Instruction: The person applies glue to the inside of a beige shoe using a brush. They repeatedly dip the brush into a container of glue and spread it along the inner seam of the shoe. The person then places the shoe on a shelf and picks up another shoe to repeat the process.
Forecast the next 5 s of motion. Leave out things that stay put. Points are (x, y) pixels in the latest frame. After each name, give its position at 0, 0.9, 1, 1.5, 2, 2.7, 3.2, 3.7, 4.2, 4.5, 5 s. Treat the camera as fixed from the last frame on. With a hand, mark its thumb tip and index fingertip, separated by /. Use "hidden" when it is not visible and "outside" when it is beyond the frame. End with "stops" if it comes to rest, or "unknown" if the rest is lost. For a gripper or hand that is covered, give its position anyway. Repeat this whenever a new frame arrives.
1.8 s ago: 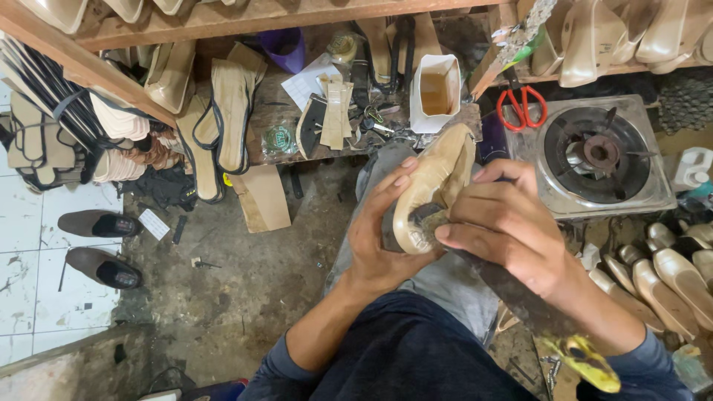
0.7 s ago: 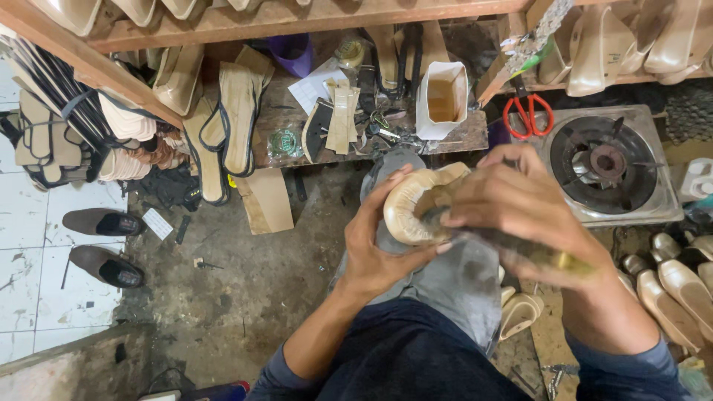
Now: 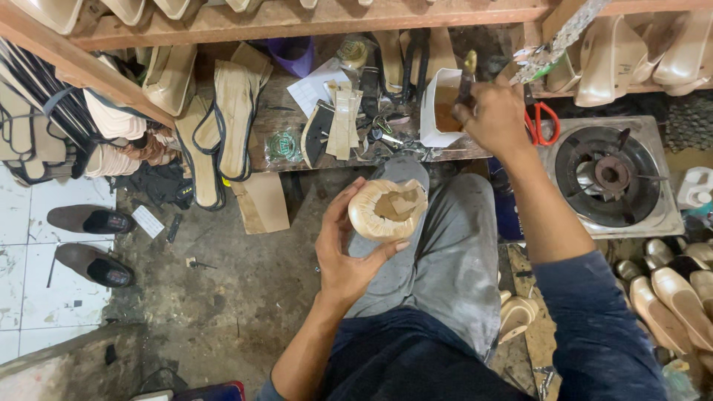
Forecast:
beige pointed shoe: (388, 208) (472, 239) (473, 238) (480, 254) (476, 256) (481, 263) (485, 266) (475, 283) (475, 289) (475, 292) (471, 298)
glue brush with yellow-tipped handle: (466, 89) (622, 270) (617, 287) (644, 279) (636, 305) (634, 310) (609, 326) (616, 307) (614, 313) (601, 331) (571, 346)
left hand: (404, 244)/(356, 188) (487, 289)/(449, 215) (489, 291)/(447, 212) (496, 301)/(463, 212) (495, 305)/(456, 204) (491, 302)/(458, 200) (482, 289)/(446, 196) (444, 280)/(450, 205) (450, 279)/(455, 203) (448, 273)/(459, 199) (444, 269)/(456, 194)
right hand: (460, 115)/(471, 110) (518, 261)/(531, 239) (519, 274)/(527, 249) (531, 270)/(537, 244) (527, 280)/(533, 257) (541, 280)/(540, 253) (522, 274)/(530, 247) (528, 252)/(540, 233) (527, 254)/(542, 235) (528, 278)/(530, 243) (511, 290)/(516, 256)

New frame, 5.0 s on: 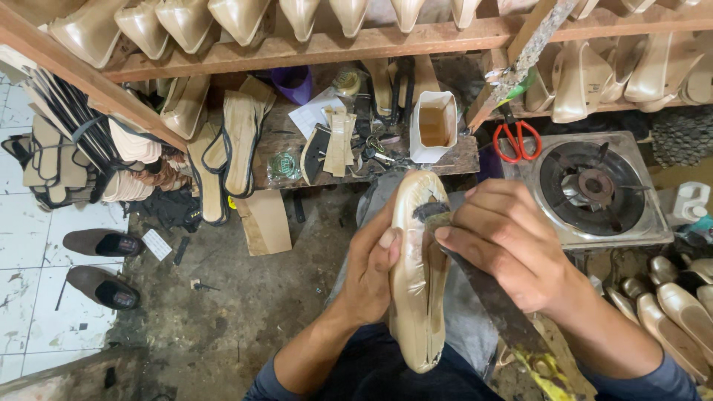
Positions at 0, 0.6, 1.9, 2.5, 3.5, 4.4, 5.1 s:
beige pointed shoe: (419, 271) (418, 275) (407, 277) (374, 272) (405, 255) (404, 272) (406, 277)
glue brush with yellow-tipped handle: (496, 303) (484, 293) (489, 300) (454, 113) (496, 200) (500, 234) (491, 273)
left hand: (389, 239)/(410, 183) (389, 236)/(407, 188) (368, 221)/(389, 192) (341, 214)/(396, 210) (367, 221)/(383, 177) (373, 233)/(395, 186) (372, 231)/(398, 185)
right hand: (449, 259)/(447, 224) (448, 254)/(442, 224) (432, 255)/(424, 237) (445, 129)/(453, 121) (438, 202)/(445, 184) (448, 221)/(448, 204) (432, 247)/(431, 217)

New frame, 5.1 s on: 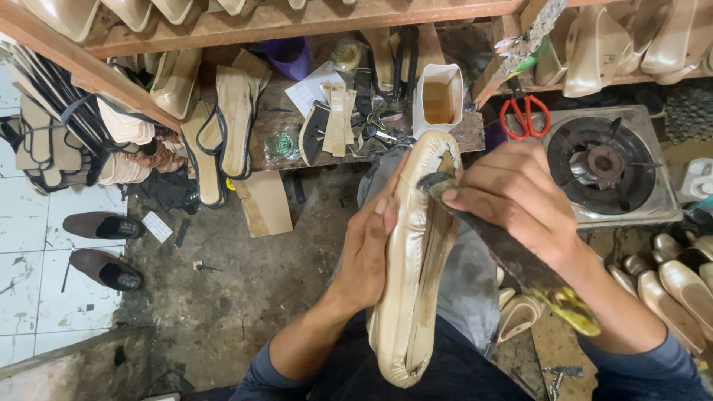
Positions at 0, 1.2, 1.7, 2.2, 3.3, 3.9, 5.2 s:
beige pointed shoe: (414, 258) (413, 265) (413, 260) (416, 258) (401, 236) (370, 196) (413, 206)
glue brush with yellow-tipped handle: (509, 253) (486, 298) (476, 318) (471, 322) (471, 196) (444, 94) (514, 178)
left hand: (379, 210)/(405, 160) (383, 200)/(411, 162) (383, 192)/(412, 168) (384, 186)/(416, 165) (354, 172)/(390, 164) (334, 204)/(373, 189) (385, 222)/(393, 167)
right hand: (443, 226)/(444, 194) (452, 262)/(437, 239) (444, 270)/(430, 255) (441, 278)/(429, 264) (442, 220)/(435, 205) (443, 113)/(455, 106) (453, 185)/(452, 167)

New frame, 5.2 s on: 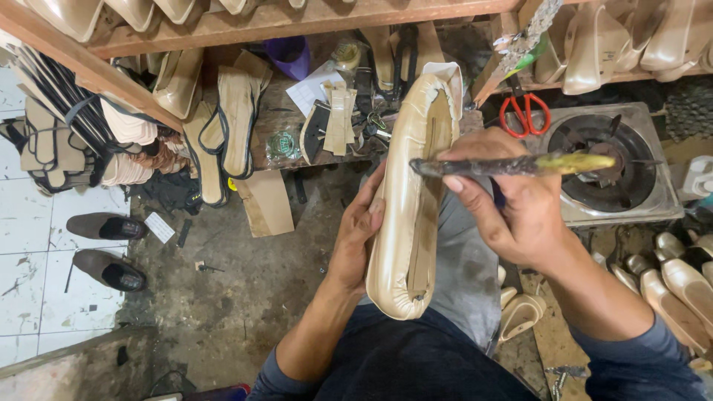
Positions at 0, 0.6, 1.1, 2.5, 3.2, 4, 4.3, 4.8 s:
beige pointed shoe: (410, 198) (408, 191) (405, 186) (405, 200) (357, 208) (393, 191) (423, 177) (428, 180)
glue brush with yellow-tipped handle: (510, 166) (496, 192) (506, 221) (474, 210) (456, 93) (549, 117) (537, 245) (562, 162)
left hand: (381, 214)/(391, 160) (378, 201)/(386, 159) (375, 198)/(382, 156) (366, 211)/(394, 173) (302, 259)/(327, 200) (388, 230)/(358, 197) (413, 222)/(390, 198) (419, 230)/(403, 205)
right hand: (450, 175)/(449, 156) (436, 204)/(433, 183) (449, 210)/(434, 198) (439, 189)/(437, 171) (449, 109)/(461, 103) (488, 152)/(488, 141) (457, 222)/(465, 200) (482, 190)/(487, 170)

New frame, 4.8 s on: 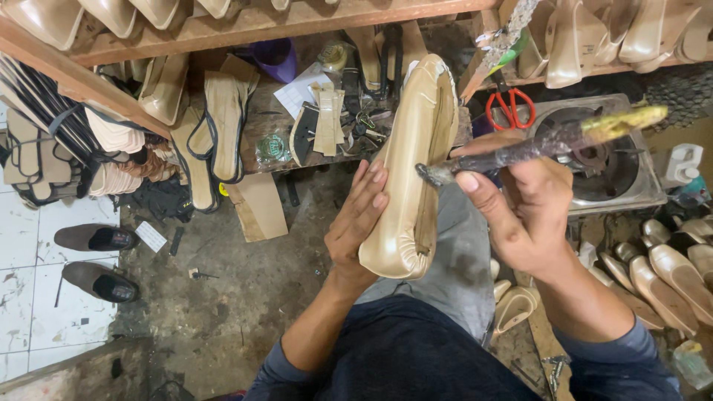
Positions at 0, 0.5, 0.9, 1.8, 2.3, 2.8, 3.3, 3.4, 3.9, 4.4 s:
beige pointed shoe: (412, 169) (407, 167) (410, 173) (423, 200) (419, 209) (415, 218) (408, 222) (403, 220) (406, 226) (411, 220)
glue brush with yellow-tipped handle: (540, 145) (526, 219) (535, 210) (512, 278) (523, 266) (516, 284) (515, 282) (506, 288) (496, 283) (527, 116)
left hand: (406, 220)/(388, 195) (402, 213)/(383, 188) (400, 214)/(385, 185) (411, 232)/(400, 182) (416, 241)/(408, 186) (415, 254)/(408, 190) (413, 258)/(409, 209) (407, 247)/(408, 213) (409, 260)/(407, 226) (355, 205)/(371, 185)
right hand: (465, 176)/(469, 156) (444, 238)/(444, 210) (449, 230)/(451, 203) (457, 268)/(439, 228) (454, 244)/(443, 219) (450, 264)/(442, 227) (444, 255)/(440, 220) (440, 261)/(433, 228) (435, 254)/(432, 221) (459, 146)/(458, 136)

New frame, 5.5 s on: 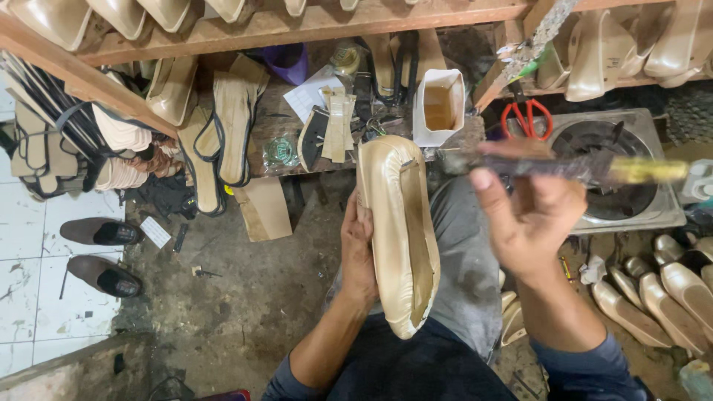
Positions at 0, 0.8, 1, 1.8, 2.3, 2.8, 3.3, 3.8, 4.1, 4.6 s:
beige pointed shoe: (399, 234) (400, 240) (400, 243) (403, 253) (402, 249) (402, 249) (404, 247) (402, 246) (389, 239) (376, 228)
glue brush with yellow-tipped handle: (563, 168) (540, 220) (521, 236) (461, 271) (463, 266) (471, 273) (469, 279) (497, 270) (469, 222) (449, 100)
left hand: (362, 217)/(378, 181) (374, 233)/(366, 187) (373, 228)/(366, 187) (360, 237)/(380, 190) (366, 226)/(378, 186) (371, 226)/(379, 184) (373, 217)/(381, 185) (359, 227)/(388, 181) (350, 210)/(385, 176) (337, 202)/(384, 194)
right hand: (482, 170)/(491, 153) (454, 203)/(466, 184) (442, 204)/(456, 184) (430, 237)/(426, 205) (437, 237)/(429, 199) (435, 233)/(433, 203) (432, 236)/(430, 209) (430, 223)/(438, 197) (449, 222)/(445, 191) (443, 118)/(453, 108)

